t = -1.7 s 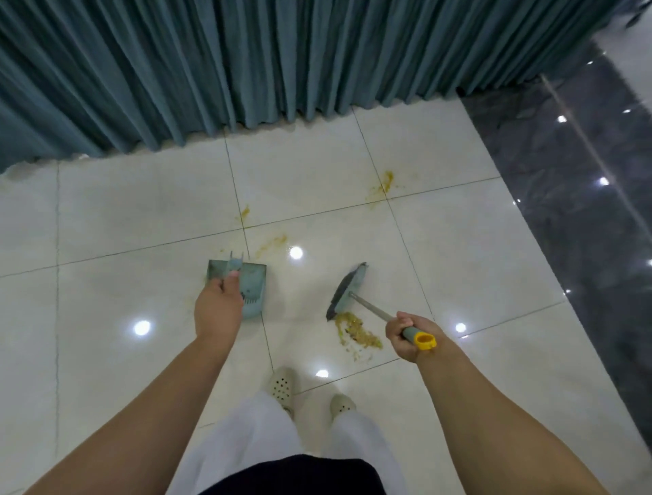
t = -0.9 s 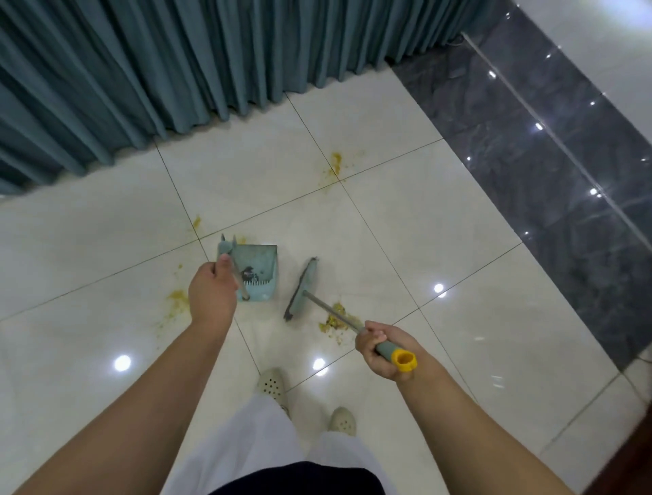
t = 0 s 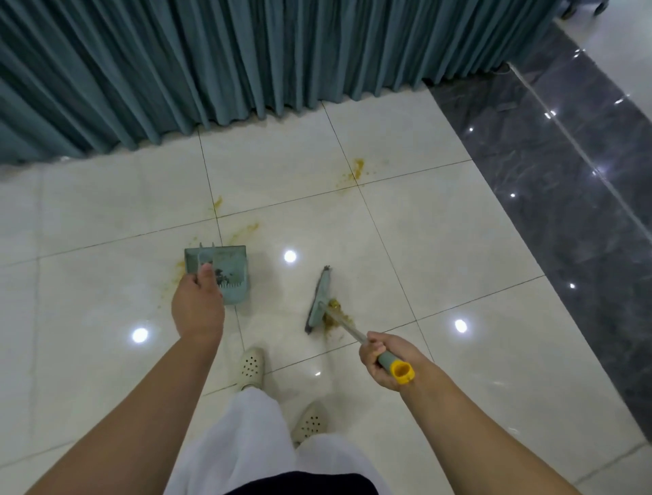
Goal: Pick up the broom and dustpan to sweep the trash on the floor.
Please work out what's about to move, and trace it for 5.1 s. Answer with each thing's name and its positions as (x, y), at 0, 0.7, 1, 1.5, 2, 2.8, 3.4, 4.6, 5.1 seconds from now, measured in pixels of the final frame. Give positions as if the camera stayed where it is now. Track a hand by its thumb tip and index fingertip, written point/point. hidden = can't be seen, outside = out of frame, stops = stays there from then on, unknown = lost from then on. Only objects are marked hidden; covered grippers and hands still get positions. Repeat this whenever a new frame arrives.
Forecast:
teal broom with yellow handle tip: (349, 328) (295, 350) (339, 356) (384, 349) (418, 312) (373, 353) (328, 405) (330, 395) (340, 386)
teal long-handled dustpan: (220, 272) (208, 316) (251, 314) (291, 297) (300, 302) (271, 331) (215, 360) (234, 383) (256, 378)
pile of yellow food scraps: (335, 314) (337, 326) (337, 326) (350, 333) (354, 330) (337, 328) (290, 356) stops
left hand: (200, 263)/(210, 285) (188, 305)/(203, 327) (231, 299)/(242, 319) (269, 275)/(275, 301) (273, 284)/(278, 308) (243, 313)/(250, 338) (192, 337)/(194, 363) (219, 360)/(213, 386) (238, 349)/(225, 375)
right hand: (365, 336)/(365, 340) (311, 354)/(313, 358) (361, 362)/(363, 368) (415, 358)/(419, 364) (426, 328)/(431, 331) (389, 395)/(385, 387) (339, 458)/(340, 446) (337, 413)/(337, 422) (338, 409)/(339, 418)

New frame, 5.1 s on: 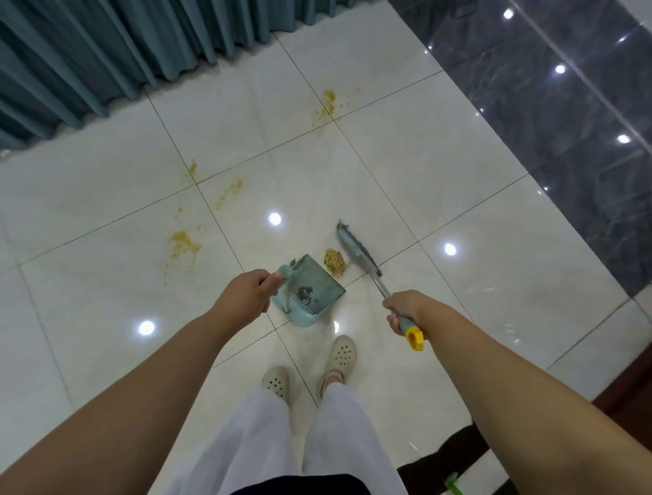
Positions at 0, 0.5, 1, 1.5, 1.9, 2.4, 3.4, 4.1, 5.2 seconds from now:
teal broom with yellow handle tip: (381, 287) (355, 323) (355, 318) (350, 335) (362, 336) (329, 365) (320, 386) (374, 349) (353, 408)
teal long-handled dustpan: (306, 291) (296, 302) (279, 319) (263, 334) (264, 339) (256, 346) (246, 368) (243, 396) (236, 442)
pile of yellow food scraps: (334, 262) (308, 285) (287, 305) (272, 320) (274, 325) (267, 337) (255, 363) (252, 379) (248, 415)
left hand: (282, 268)/(275, 296) (276, 271)/(270, 295) (254, 295)/(251, 320) (239, 313)/(238, 334) (244, 311)/(240, 331) (243, 312)/(239, 330) (218, 338)/(211, 357) (201, 393)/(187, 415) (163, 431)/(162, 454)
right hand: (384, 307)/(388, 314) (375, 353)/(372, 353) (375, 353)/(377, 333) (371, 369)/(372, 368) (382, 369)/(381, 365) (356, 397)/(353, 393) (354, 418)/(351, 414) (387, 370)/(392, 381) (382, 440)/(377, 421)

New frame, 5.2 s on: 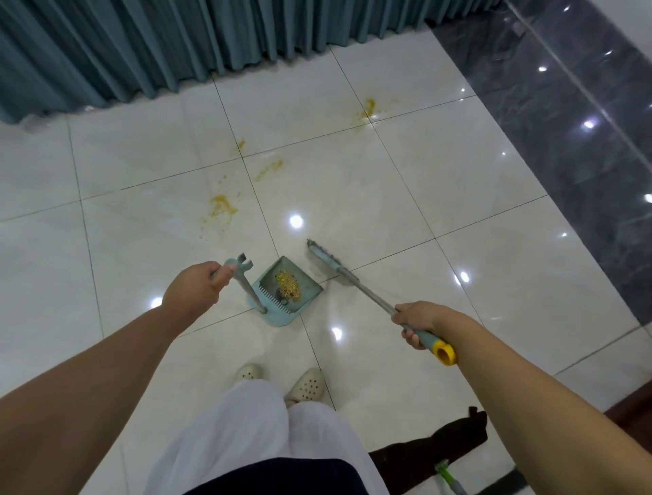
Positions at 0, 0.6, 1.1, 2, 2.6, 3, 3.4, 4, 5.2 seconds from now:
teal broom with yellow handle tip: (373, 296) (320, 323) (305, 318) (257, 355) (234, 354) (264, 346) (194, 372) (209, 363) (188, 408)
teal long-handled dustpan: (279, 292) (248, 297) (202, 313) (145, 343) (121, 352) (98, 352) (98, 351) (73, 367) (31, 427)
pile of yellow food scraps: (287, 285) (256, 294) (209, 306) (154, 337) (129, 346) (108, 343) (109, 344) (79, 360) (40, 418)
left hand: (230, 262)/(223, 287) (204, 266)/(195, 289) (165, 282)/(154, 303) (109, 308)/(98, 327) (79, 318)/(69, 338) (49, 323)/(37, 347) (46, 316)/(39, 338) (19, 329)/(11, 353) outside
right hand: (395, 319)/(391, 312) (355, 347)/(348, 343) (316, 347)/(317, 349) (267, 381)/(269, 388) (259, 381)/(262, 389) (268, 361)/(269, 370) (213, 401)/(218, 406) (230, 393)/(229, 405) (206, 437)/(206, 449)

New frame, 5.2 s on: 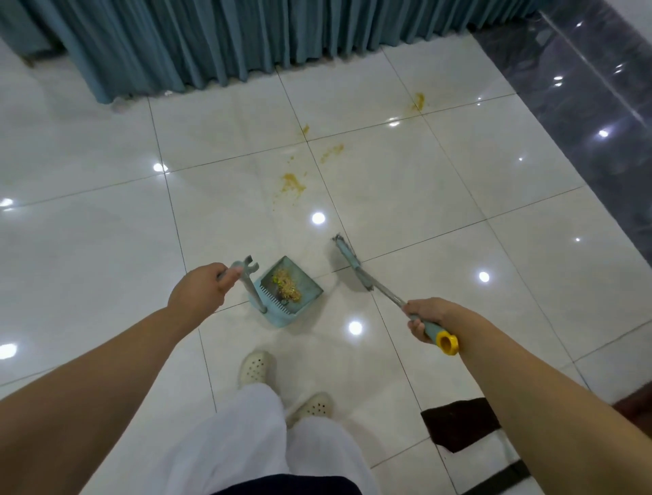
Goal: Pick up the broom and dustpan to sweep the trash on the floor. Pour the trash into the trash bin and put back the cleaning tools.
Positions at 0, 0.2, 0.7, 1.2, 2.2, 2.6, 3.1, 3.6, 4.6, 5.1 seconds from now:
teal broom with yellow handle tip: (385, 291) (377, 282) (304, 257) (260, 291) (249, 282) (217, 282) (209, 315) (218, 375) outside outside
teal long-handled dustpan: (280, 292) (263, 287) (199, 261) (177, 262) (147, 275) (126, 277) (112, 291) (125, 312) (150, 420) (128, 396)
pile of yellow food scraps: (285, 286) (267, 281) (205, 254) (182, 256) (152, 269) (131, 271) (117, 284) (127, 307) (158, 419) (134, 401)
left hand: (240, 263)/(224, 287) (218, 259)/(204, 283) (159, 241)/(149, 263) (158, 233)/(145, 256) (111, 249)/(102, 274) (85, 253)/(79, 281) (91, 256)/(84, 286) (97, 287)/(91, 318) (166, 376)/(144, 384) (166, 370)/(139, 359)
right hand: (402, 312)/(406, 318) (390, 300)/(396, 310) (312, 273)/(312, 280) (289, 309)/(292, 315) (268, 298)/(269, 309) (235, 300)/(237, 307) (225, 341)/(230, 339) (223, 413)/(228, 425) outside outside

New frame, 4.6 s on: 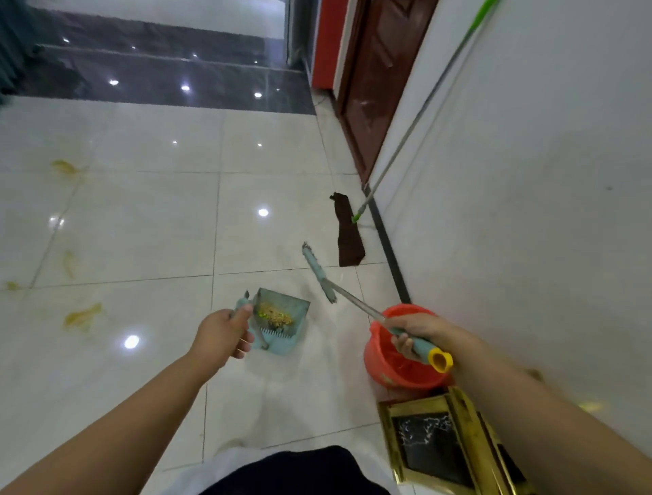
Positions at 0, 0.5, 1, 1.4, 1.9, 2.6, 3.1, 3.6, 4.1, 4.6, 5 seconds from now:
teal broom with yellow handle tip: (360, 304) (344, 324) (411, 389) outside outside outside (355, 470) (355, 452) (345, 430) (319, 391) (305, 321)
teal long-handled dustpan: (274, 322) (253, 311) (300, 316) (350, 359) (356, 349) (368, 325) (351, 326) (350, 310) (335, 298) (283, 260) (249, 248)
pile of yellow food scraps: (275, 315) (258, 306) (307, 312) (362, 355) (360, 365) (341, 337) hidden hidden hidden hidden hidden
left hand: (250, 303)/(249, 328) (246, 283)/(231, 305) (285, 299)/(269, 323) (318, 393)/(292, 376) (312, 401)/(304, 377) (267, 348)/(283, 333) (245, 333)/(262, 316) (262, 334)/(275, 315) (282, 337)/(296, 316) (289, 247)/(268, 251) (258, 207)/(238, 228)
right hand: (380, 327)/(381, 333) (353, 360)/(354, 369) (413, 457)/(414, 472) outside outside outside outside outside outside (309, 442)/(303, 442) (303, 351)/(294, 352)

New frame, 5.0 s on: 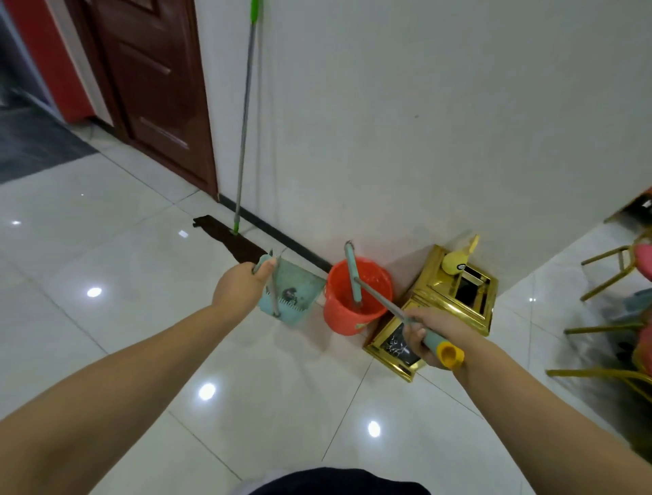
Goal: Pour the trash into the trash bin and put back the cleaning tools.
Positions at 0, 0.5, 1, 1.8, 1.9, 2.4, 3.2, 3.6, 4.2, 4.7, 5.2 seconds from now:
teal broom with yellow handle tip: (385, 301) (357, 253) (352, 192) (314, 190) (308, 189) (291, 192) (290, 186) (292, 181) (290, 195) (306, 173) (328, 161)
teal long-handled dustpan: (286, 293) (267, 291) (288, 253) (297, 231) (293, 230) (274, 228) (270, 230) (267, 228) (263, 219) (272, 199) (298, 185)
left hand: (271, 256)/(258, 287) (247, 249)/(242, 275) (280, 221)/(278, 246) (302, 223)/(307, 238) (301, 223)/(306, 236) (287, 222)/(298, 237) (300, 244)/(294, 230) (301, 237)/(300, 229) (295, 221)/(293, 216) (302, 196)/(303, 189) (326, 180)/(326, 173)
right hand: (400, 318)/(401, 321) (373, 251)/(379, 244) (364, 186)/(371, 179) (319, 187)/(321, 188) (313, 188)/(315, 189) (296, 193)/(299, 197) (296, 186)/(299, 192) (297, 181)/(302, 182) (293, 173)/(284, 160) (308, 148)/(311, 154) (333, 143)/(333, 143)

